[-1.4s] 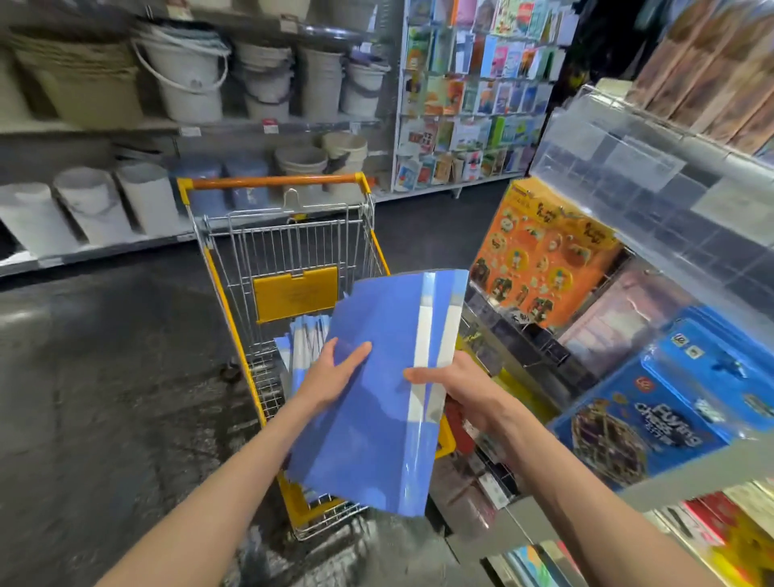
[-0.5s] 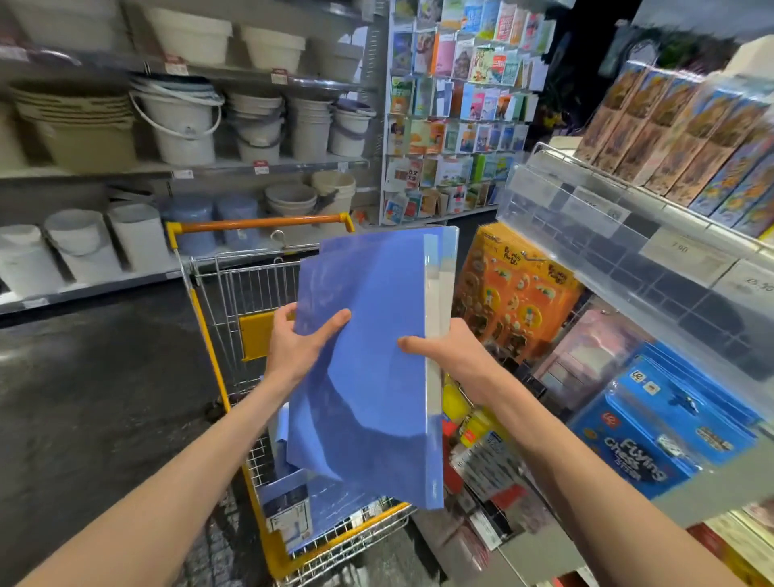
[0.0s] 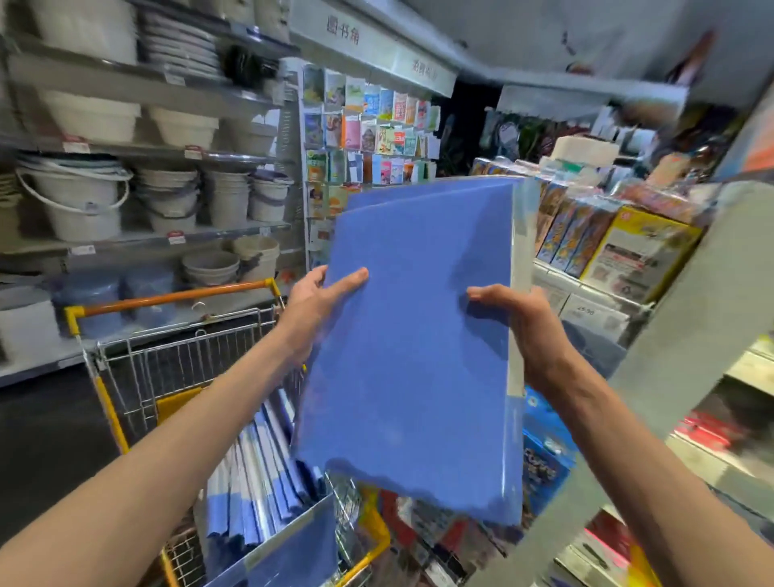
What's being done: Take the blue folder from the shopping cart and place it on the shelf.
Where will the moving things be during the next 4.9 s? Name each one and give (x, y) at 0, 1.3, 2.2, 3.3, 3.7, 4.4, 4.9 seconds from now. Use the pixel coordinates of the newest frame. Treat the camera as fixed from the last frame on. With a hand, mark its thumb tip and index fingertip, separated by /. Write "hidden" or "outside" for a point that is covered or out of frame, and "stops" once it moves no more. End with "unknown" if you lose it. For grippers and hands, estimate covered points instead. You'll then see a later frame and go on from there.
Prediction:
pair of blue folders: (417, 349) hidden outside outside outside outside outside
left hand: (364, 281)/(363, 279) outside outside outside outside outside outside

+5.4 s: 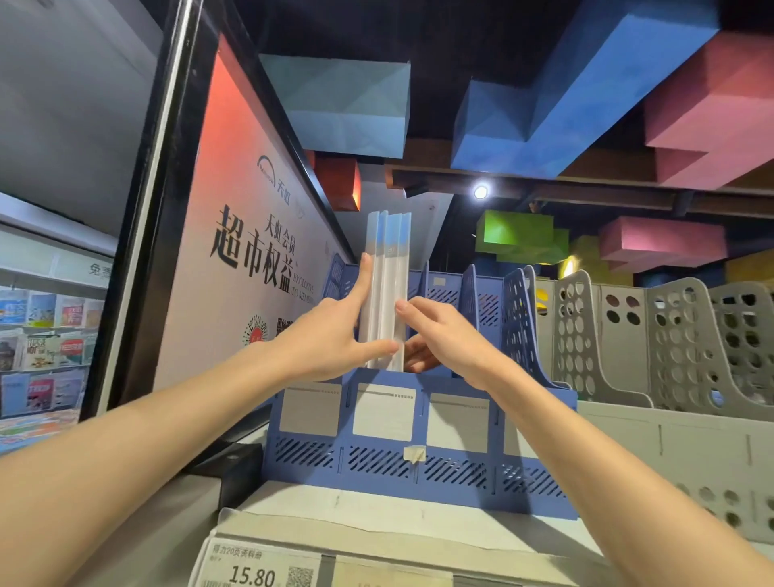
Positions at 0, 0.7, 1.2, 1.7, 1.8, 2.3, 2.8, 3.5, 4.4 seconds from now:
pair of blue folders: (398, 288) (426, 292) stops
left hand: (401, 343)/(368, 248) (409, 328)/(388, 359) unknown
right hand: (395, 301)/(392, 320) (487, 365)/(471, 413) unknown

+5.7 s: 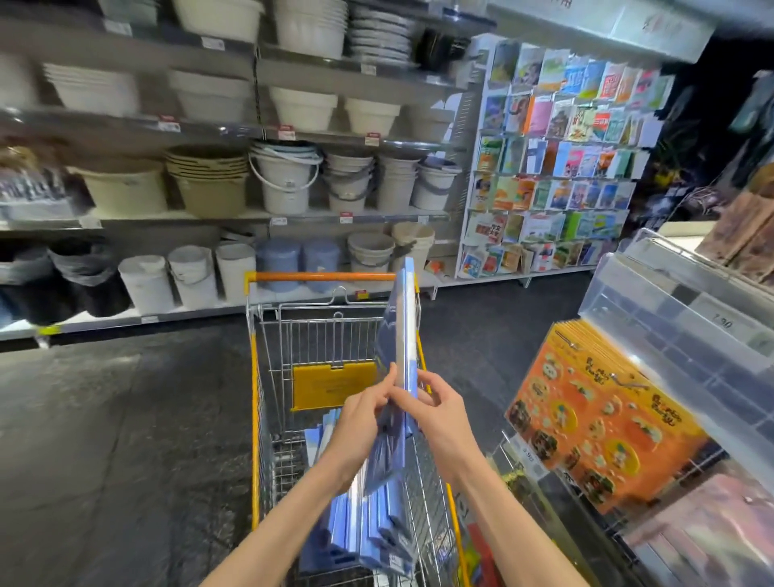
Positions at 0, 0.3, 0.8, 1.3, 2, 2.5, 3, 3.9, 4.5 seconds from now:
blue folder: (392, 375) (381, 379) (385, 344) (417, 278) hidden hidden hidden hidden hidden
blue folder: (408, 363) (414, 360) (406, 337) (446, 268) hidden hidden hidden hidden hidden
left hand: (387, 376)/(416, 375) (387, 368)/(403, 356) (343, 348)/(332, 369) (369, 230)/(359, 247) unknown
right hand: (393, 392)/(399, 376) (421, 386)/(411, 374) (443, 364)/(432, 352) (496, 292)/(504, 283) unknown

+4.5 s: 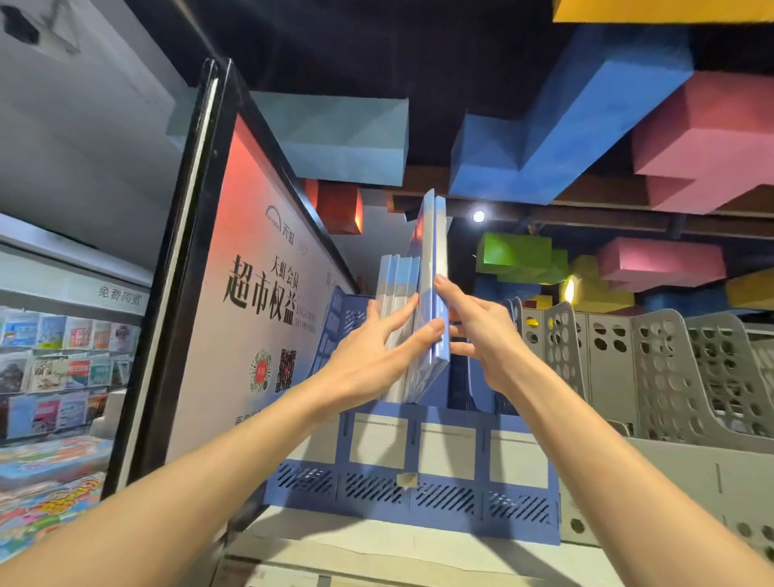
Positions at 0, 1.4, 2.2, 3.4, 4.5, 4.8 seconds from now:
blue folder: (423, 297) (417, 295) (419, 322) stops
blue folder: (439, 290) (526, 265) (502, 175) (339, 289) (351, 300) (352, 315)
left hand: (442, 327)/(425, 291) (421, 366)/(384, 280) (386, 222)/(386, 216) (346, 290)/(330, 264) (351, 362)/(347, 324) (353, 378)/(348, 340)
right hand: (435, 281)/(432, 302) (578, 287)/(571, 325) (610, 192)/(571, 245) (410, 324)/(406, 300) (405, 349)/(418, 318) (405, 355)/(424, 317)

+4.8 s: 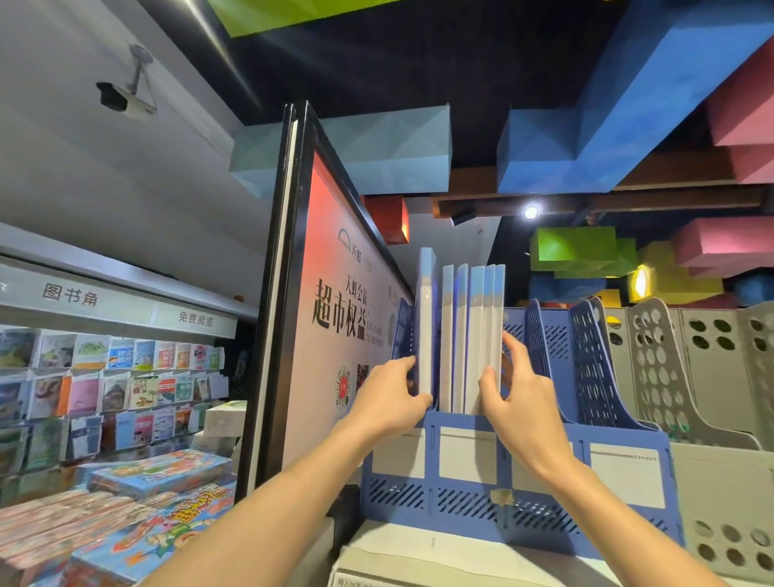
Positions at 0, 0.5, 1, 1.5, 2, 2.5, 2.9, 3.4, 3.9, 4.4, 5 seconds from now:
left hand: (432, 392)/(421, 354) (427, 360)/(415, 336) (427, 350)/(422, 350) outside unknown
right hand: (485, 367)/(500, 327) (482, 373)/(497, 329) (501, 408)/(508, 351) outside unknown

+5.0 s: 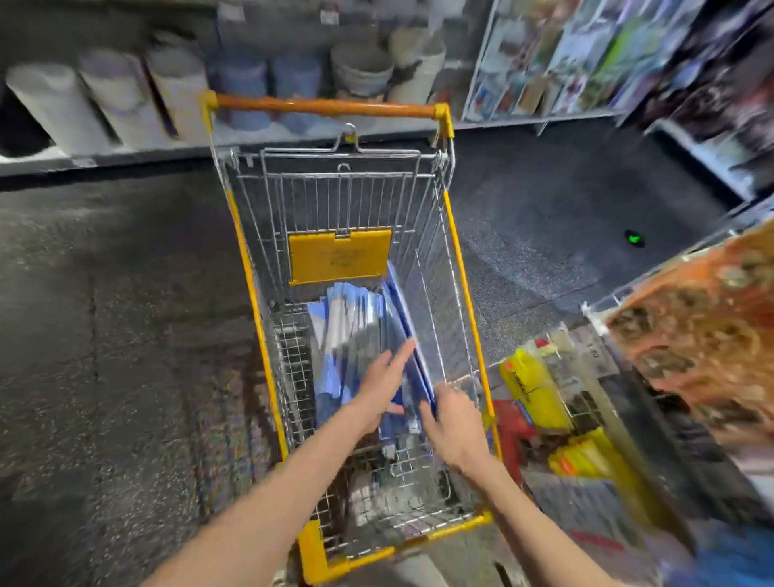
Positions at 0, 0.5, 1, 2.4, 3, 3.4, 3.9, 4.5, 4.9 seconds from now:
pair of blue folders: (408, 339) (376, 404) (487, 456) (554, 431) outside hidden hidden hidden hidden
left hand: (413, 338)/(395, 350) (378, 405)/(386, 424) (485, 459)/(470, 446) (503, 319)/(466, 303) unknown
right hand: (422, 397)/(431, 401) (387, 511)/(407, 484) (511, 447)/(530, 389) outside/(744, 393) unknown

